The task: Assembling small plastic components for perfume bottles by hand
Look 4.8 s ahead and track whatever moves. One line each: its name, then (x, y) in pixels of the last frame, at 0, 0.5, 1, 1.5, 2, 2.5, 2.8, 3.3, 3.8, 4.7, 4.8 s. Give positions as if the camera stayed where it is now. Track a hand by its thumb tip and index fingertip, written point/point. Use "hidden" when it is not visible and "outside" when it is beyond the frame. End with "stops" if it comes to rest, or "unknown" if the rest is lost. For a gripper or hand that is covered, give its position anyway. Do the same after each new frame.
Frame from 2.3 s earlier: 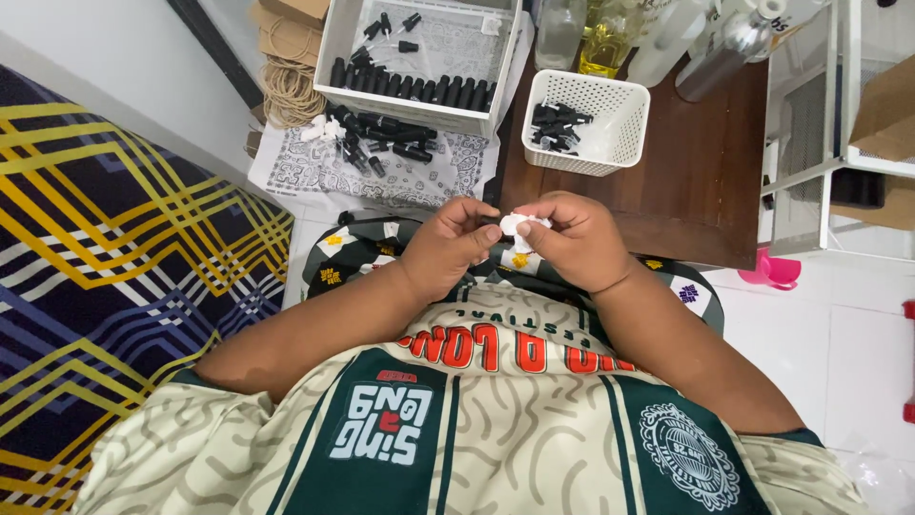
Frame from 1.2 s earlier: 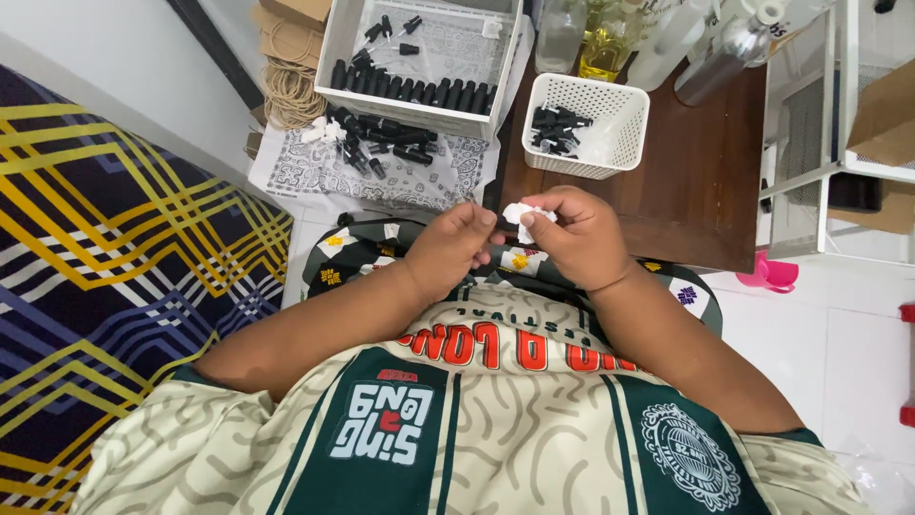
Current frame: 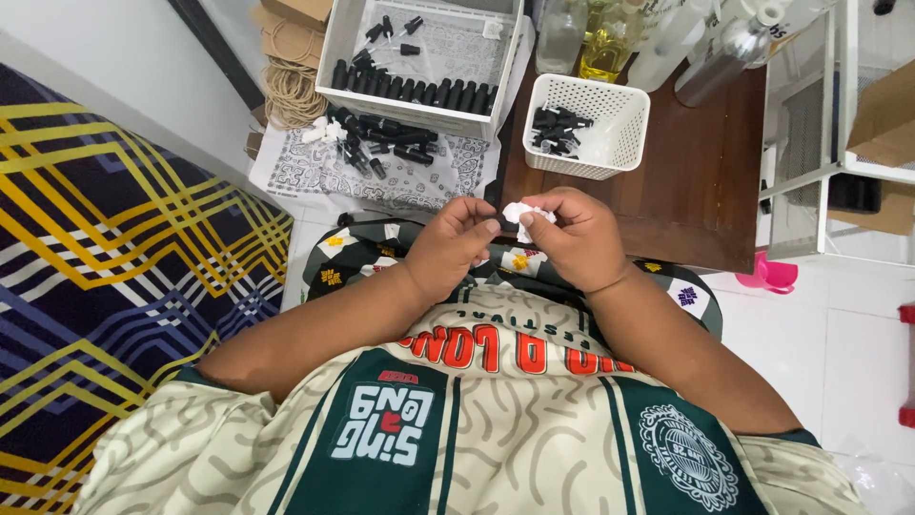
crumpled white tissue: (523, 216) (525, 214) (509, 243) (522, 238) (531, 233) (545, 238) (567, 234) (588, 241) (582, 239) (565, 236) (564, 236)
black spray pump head: (505, 225) (488, 214) (479, 224) (500, 243) (509, 244) (517, 241) (506, 221) (526, 269) (516, 259) hidden hidden
small clear plastic cap: hidden hidden hidden hidden hidden hidden (541, 226) (564, 233) (541, 221) (542, 236) (540, 239)
left hand: (496, 222)/(492, 215) (470, 203)/(479, 215) (460, 198)/(479, 213) (478, 211)/(497, 223) (491, 216)/(499, 229) (508, 214)/(517, 226) (486, 198)/(494, 202) (544, 238)/(553, 224) (536, 218)/(536, 216) (547, 238)/(545, 225) (550, 243)/(547, 228)
right hand: (523, 214)/(523, 202) (524, 214)/(526, 201) (502, 251)/(502, 237) (501, 251)/(505, 235) (515, 241)/(516, 223) (529, 240)/(526, 220) (542, 235)/(545, 214) (560, 243)/(566, 225) (560, 249)/(574, 222) (559, 243)/(563, 231) (560, 241)/(563, 229)

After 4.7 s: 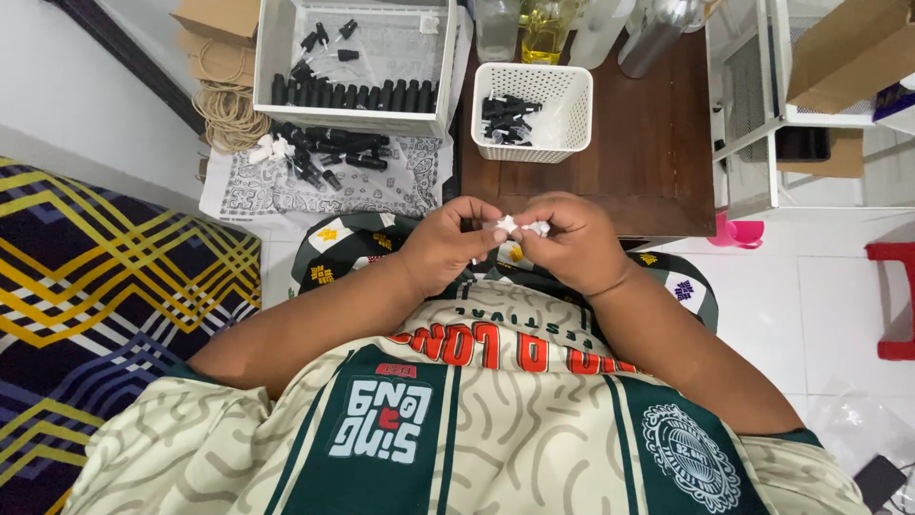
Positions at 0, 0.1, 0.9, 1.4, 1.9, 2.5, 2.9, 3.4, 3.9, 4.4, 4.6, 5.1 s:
crumpled white tissue: (519, 226) (518, 227) (521, 246) (532, 241) (536, 251) (540, 252) (541, 250) (547, 258) (554, 257) (561, 272) (562, 276) (538, 275)
small clear plastic cap: (499, 229) (497, 233) (501, 245) (509, 236) (518, 246) (522, 247) (524, 243) (529, 253) (537, 251) (542, 264) (543, 270) (519, 268)
left hand: (503, 230)/(501, 217) (507, 235)/(503, 220) (515, 253)/(510, 234) (510, 244)/(505, 227) (521, 249)/(518, 234) (526, 251)/(525, 233) (517, 230)/(524, 246) (528, 250)/(532, 236) (538, 247)/(535, 251) (536, 252)/(542, 261) (545, 274)/(545, 257) (517, 268)/(516, 255)
right hand: (514, 234)/(517, 222) (515, 233)/(516, 220) (525, 247)/(526, 222) (537, 246)/(540, 229) (537, 253)/(542, 241) (545, 255)/(546, 245) (546, 259)/(545, 245) (552, 262)/(555, 251) (559, 263)/(561, 252) (562, 279)/(567, 268) (564, 282)/(569, 270) (541, 280)/(545, 267)

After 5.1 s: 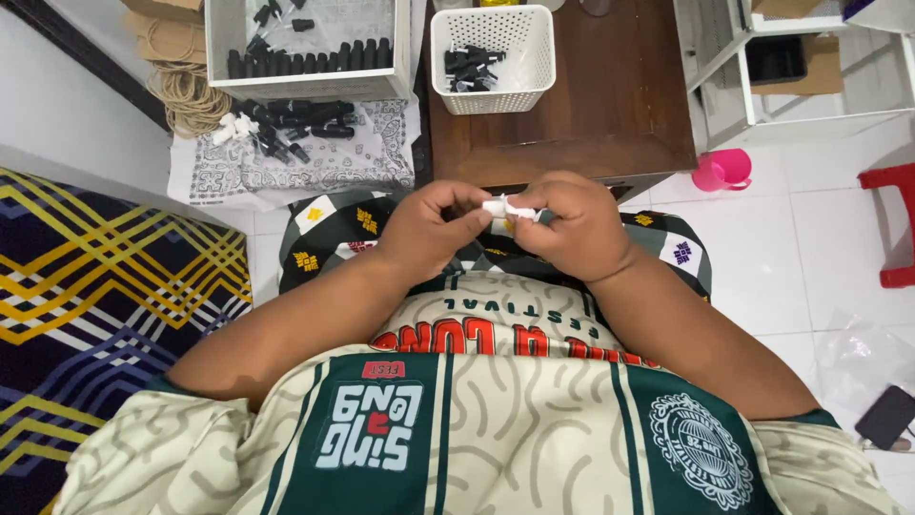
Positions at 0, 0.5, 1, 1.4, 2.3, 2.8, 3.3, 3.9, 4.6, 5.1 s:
crumpled white tissue: (509, 209) (453, 202) (464, 177) (508, 161) (517, 161) (519, 157) (516, 149) (532, 148) stops
small clear plastic cap: (492, 207) (437, 204) (401, 169) (460, 99) hidden hidden hidden hidden hidden hidden
left hand: (488, 206)/(488, 194) (436, 203)/(439, 197) (400, 182)/(394, 159) (456, 100)/(452, 91) (474, 41)/(473, 36) (441, 71)/(452, 73) (336, 135)/(334, 125) (301, 160)/(278, 157) (281, 168)/(271, 170) (252, 171)/(268, 171)
right hand: (513, 214)/(515, 199) (460, 206)/(458, 193) (469, 173)/(473, 168) (512, 158)/(518, 158) (523, 159)/(530, 159) (524, 155)/(530, 154) (523, 144)/(516, 139) (546, 135)/(534, 138) (554, 138)/(544, 139) (551, 145)/(543, 138)

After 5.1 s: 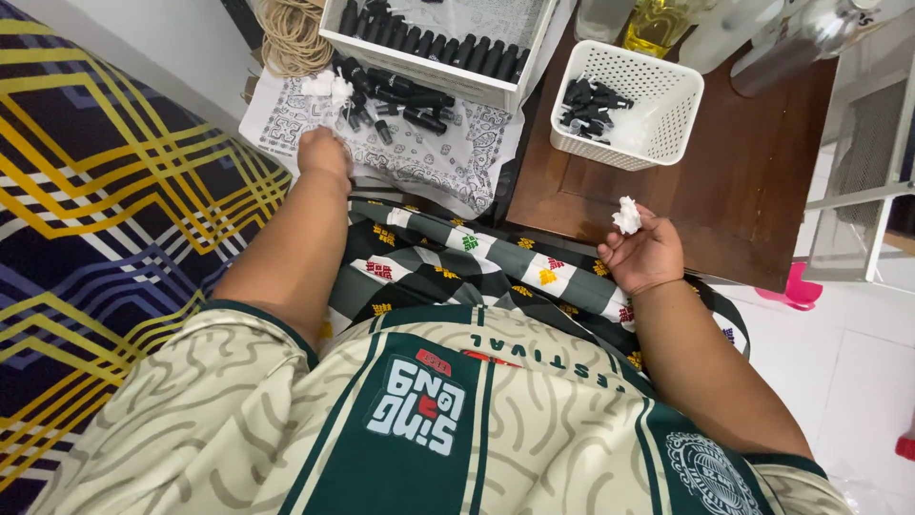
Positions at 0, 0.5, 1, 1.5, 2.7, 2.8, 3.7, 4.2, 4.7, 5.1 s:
crumpled white tissue: (626, 216) (602, 214) (580, 238) (599, 232) (559, 250) (558, 243) (559, 168) (543, 202) (556, 192) (556, 192)
black spray pump head: hidden hidden hidden hidden (542, 240) (539, 235) (529, 198) (526, 209) (533, 194) (531, 191)
thin translucent dip tube: hidden hidden (612, 231) (603, 233) (582, 210) (580, 202) hidden hidden hidden hidden
left hand: (327, 135)/(342, 137) (490, 162)/(495, 175) (567, 251)/(553, 264) (563, 253)/(557, 264) (542, 233)/(549, 239) (538, 227)/(546, 234) (524, 198)/(530, 189) (523, 205)/(524, 203) (521, 200)/(520, 190) (522, 189)/(521, 185)
right hand: (641, 219)/(635, 207) (604, 232)/(606, 207) (576, 247)/(575, 231) (604, 230)/(606, 223) (558, 224)/(552, 222) (557, 213)/(549, 214) (568, 172)/(561, 149) (533, 216)/(535, 193) (541, 200)/(538, 187) (542, 198)/(543, 190)

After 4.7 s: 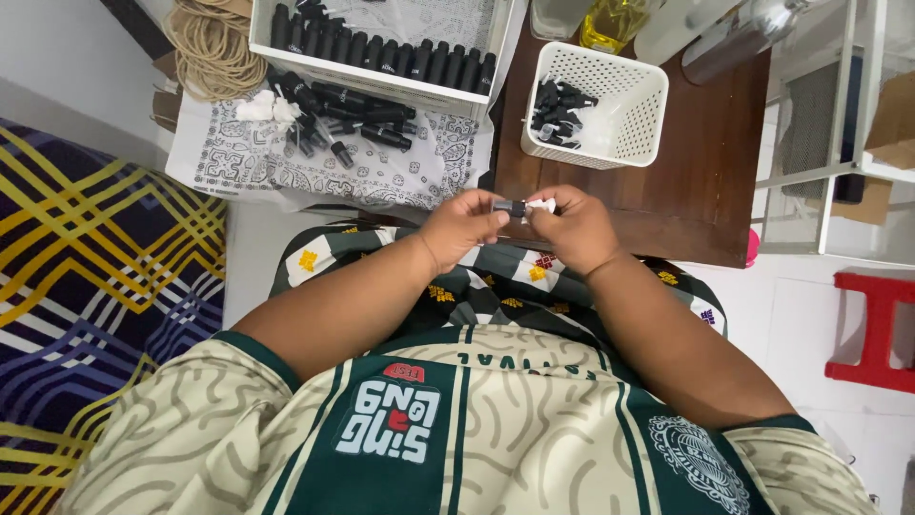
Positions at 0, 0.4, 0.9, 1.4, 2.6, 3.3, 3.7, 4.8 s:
crumpled white tissue: (542, 206) (540, 204) (531, 216) (525, 227) (530, 210) (516, 217) (518, 216) (511, 214)
black spray pump head: (518, 209) (516, 206) (507, 211) (505, 223) (501, 197) (484, 198) stops
small clear plastic cap: (500, 206) (500, 200) (494, 207) hidden (471, 204) hidden hidden hidden
left hand: (507, 216)/(501, 205) (507, 206)/(504, 201) (501, 213)/(499, 197) (499, 211)/(490, 233) (474, 193)/(482, 201) (480, 181)/(480, 189) (464, 171)/(497, 210) (469, 174)/(490, 194)
right hand: (528, 215)/(523, 202) (527, 212)/(526, 203) (518, 220)/(515, 210) (502, 233)/(503, 226) (506, 210)/(510, 183) (494, 210)/(495, 204) (495, 209)/(497, 207) (488, 206)/(490, 207)

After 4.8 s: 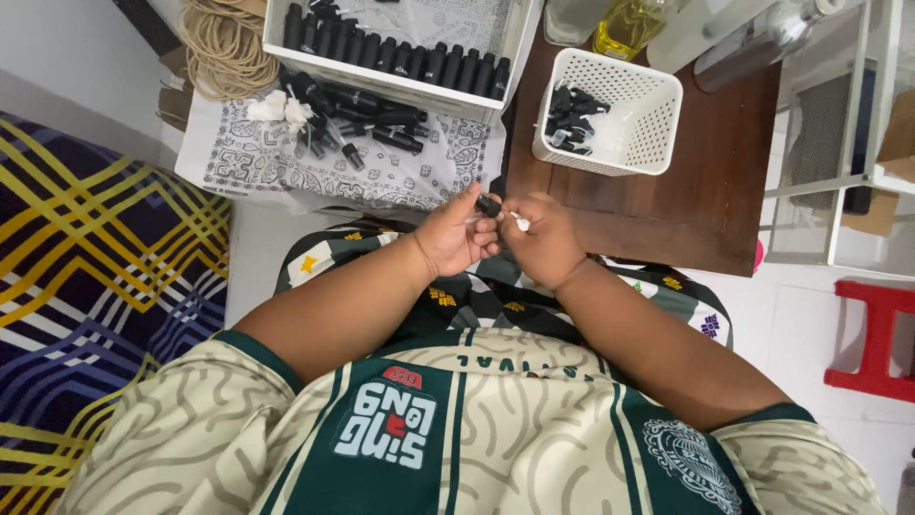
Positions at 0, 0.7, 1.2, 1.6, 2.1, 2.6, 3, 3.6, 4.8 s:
crumpled white tissue: (520, 222) (526, 225) (521, 220) (517, 223) (515, 227) (516, 226) (506, 213) (529, 206) (541, 241)
left hand: (479, 181)/(499, 201) (487, 198)/(496, 227) (481, 193)/(494, 223) (487, 197)/(496, 216) (489, 201)/(495, 212) (491, 201)/(495, 220) (503, 209)/(506, 234) (489, 206)/(505, 222) (477, 208)/(480, 209)
right hand: (497, 213)/(499, 214) (502, 220)/(500, 216) (503, 217)/(499, 203) (486, 222)/(490, 208) (486, 223)/(491, 206) (494, 227)/(493, 207) (508, 227)/(491, 197) (531, 208)/(522, 193) (543, 227)/(537, 227)

